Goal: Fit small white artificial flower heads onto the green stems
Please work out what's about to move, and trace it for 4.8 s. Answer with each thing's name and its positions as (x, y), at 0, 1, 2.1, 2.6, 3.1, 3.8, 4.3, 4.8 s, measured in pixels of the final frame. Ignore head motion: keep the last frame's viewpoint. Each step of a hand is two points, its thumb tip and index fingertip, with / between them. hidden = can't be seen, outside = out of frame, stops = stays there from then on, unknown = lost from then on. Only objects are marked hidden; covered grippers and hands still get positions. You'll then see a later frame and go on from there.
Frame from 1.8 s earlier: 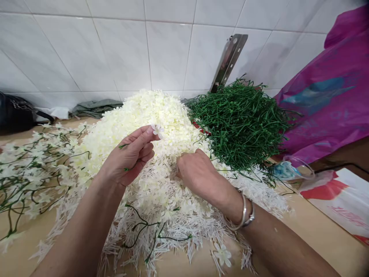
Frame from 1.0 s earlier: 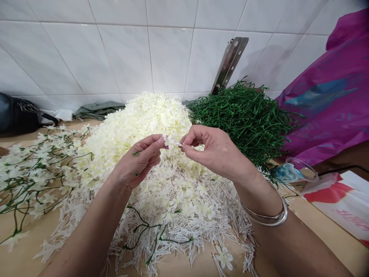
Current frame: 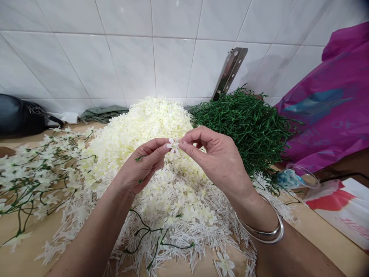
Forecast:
green forked plastic stem: (140, 158) (147, 161) (148, 147) (172, 149) (170, 145) (171, 147) stops
small white flower head: (174, 145) (173, 142) (180, 141) (186, 137) (184, 140) (179, 143) stops
left hand: (177, 146)/(173, 145) (180, 143)/(173, 144) (164, 152)/(166, 137) (171, 142)/(177, 143) (173, 141)/(169, 142) (174, 140)/(172, 146) (177, 140)/(173, 147) (177, 142)/(175, 148)
right hand: (178, 143)/(181, 147) (174, 144)/(175, 148) (175, 140)/(183, 141) (180, 138)/(189, 135) (179, 140)/(183, 140) (175, 142)/(180, 142) stops

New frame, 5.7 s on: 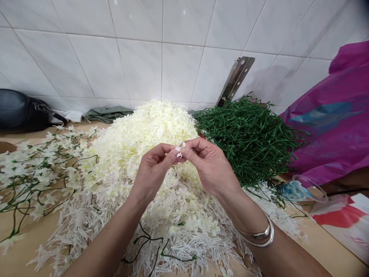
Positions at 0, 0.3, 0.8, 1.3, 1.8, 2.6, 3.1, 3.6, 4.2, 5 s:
green forked plastic stem: (175, 155) (178, 149) (177, 154) (176, 156) (162, 147) (174, 154) (170, 163) (173, 164) stops
left hand: (185, 150)/(182, 154) (184, 147)/(179, 151) (185, 152)/(182, 156) (187, 156)/(184, 158) (165, 144)/(158, 127) (183, 169)/(184, 172) (180, 151)/(175, 150) (180, 150)/(176, 150) (182, 151)/(178, 150) (183, 155)/(179, 151)
right hand: (177, 148)/(184, 150) (181, 148)/(186, 149) (179, 151)/(185, 150) (178, 153)/(184, 152) (195, 180)/(190, 182) (200, 165)/(208, 171) (191, 146)/(198, 148) (189, 144)/(198, 147) (184, 148)/(191, 152) (181, 151)/(183, 155)

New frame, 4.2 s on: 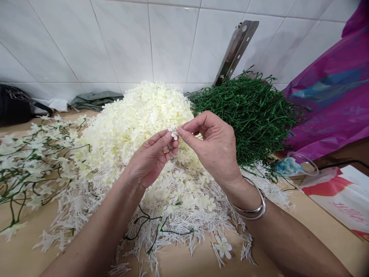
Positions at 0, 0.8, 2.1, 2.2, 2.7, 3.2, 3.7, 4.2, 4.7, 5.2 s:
green forked plastic stem: (169, 148) (169, 148) (154, 129) (155, 131) (161, 127) (166, 129) (164, 129) (163, 130) (166, 127) (154, 124)
small white flower head: hidden hidden hidden hidden (162, 118) (165, 117) (166, 117) (164, 119) (166, 116) (152, 108)
left hand: (176, 133)/(172, 133) (176, 136)/(172, 133) (174, 134)/(167, 124) (175, 134)/(171, 128) (166, 124)/(162, 126) (169, 127)/(161, 128) (175, 132)/(167, 134) (173, 133)/(167, 135) (176, 132)/(168, 132) (167, 128)/(160, 126)
right hand: (178, 129)/(185, 133) (174, 133)/(176, 136) (173, 127)/(183, 129) (175, 126)/(184, 128) (173, 129)/(183, 127) (171, 132)/(184, 128) (171, 132)/(184, 128) (170, 134)/(182, 133) (174, 131)/(184, 121) (170, 127)/(178, 129)

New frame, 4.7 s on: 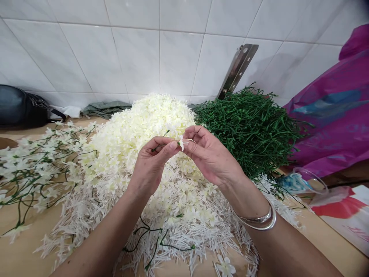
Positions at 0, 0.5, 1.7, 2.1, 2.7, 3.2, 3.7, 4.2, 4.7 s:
green forked plastic stem: (171, 138) (160, 135) hidden hidden hidden hidden hidden hidden hidden
small white flower head: (172, 128) (159, 120) hidden hidden hidden hidden hidden hidden hidden
small white flower head: hidden hidden hidden hidden (166, 145) (168, 148) (169, 154) (176, 156) (176, 156)
left hand: (180, 143)/(173, 143) (172, 139)/(166, 137) (43, 113)/outside (160, 138)/(160, 134) (171, 147)/(172, 146) (162, 137)/(175, 143) (176, 145)/(177, 142) (181, 155)/(182, 144) (183, 153)/(180, 139)
right hand: (179, 143)/(188, 133) (175, 139)/(182, 140) (183, 137)/(184, 135) (189, 149)/(186, 152) (184, 170)/(181, 174) (191, 163)/(190, 168) (188, 149)/(200, 159) (199, 160)/(203, 172) (180, 155)/(178, 158)

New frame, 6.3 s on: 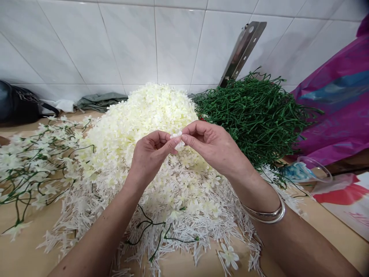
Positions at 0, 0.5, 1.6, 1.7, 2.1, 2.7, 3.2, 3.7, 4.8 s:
small white flower head: (177, 139) (170, 138) (165, 133) (167, 134) (172, 135) (171, 130) (176, 138) (167, 133) (180, 140)
left hand: (187, 137)/(174, 144) (181, 138)/(168, 142) (167, 129)/(165, 133) (170, 133)/(168, 135) (173, 136)/(171, 136) (174, 131)/(169, 129) (182, 137)/(174, 135) (176, 132)/(169, 136) (184, 140)/(180, 140)
right hand: (181, 136)/(182, 139) (185, 135)/(184, 139) (181, 167)/(176, 172) (183, 165)/(178, 171) (187, 139)/(183, 137) (182, 139)/(183, 136) (178, 133)/(188, 140) (180, 133)/(197, 133) (177, 141)/(184, 130)

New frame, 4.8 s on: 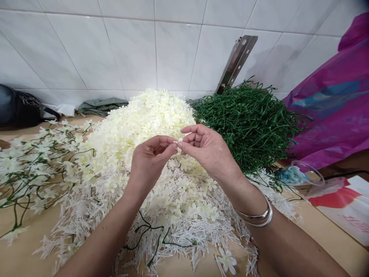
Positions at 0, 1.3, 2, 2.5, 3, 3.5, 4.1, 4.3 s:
small white flower head: (178, 144) (244, 110) (196, 216) (189, 208) (193, 212) (191, 213) stops
green forked plastic stem: hidden hidden (163, 201) (165, 202) (185, 214) (185, 214) (186, 218) (185, 219)
left hand: (182, 144)/(178, 144) (219, 148)/(217, 150) (171, 190)/(171, 181) (162, 189)/(171, 192) (180, 211)/(188, 216) (180, 212)/(188, 217) (184, 216)/(191, 227) (184, 217)/(187, 230)
right hand: (175, 145)/(182, 134) (244, 109)/(245, 110) (191, 213)/(193, 205) (187, 207)/(186, 202) (190, 211)/(189, 209) (187, 211)/(189, 211) (185, 216)/(189, 213) (185, 215)/(189, 213)

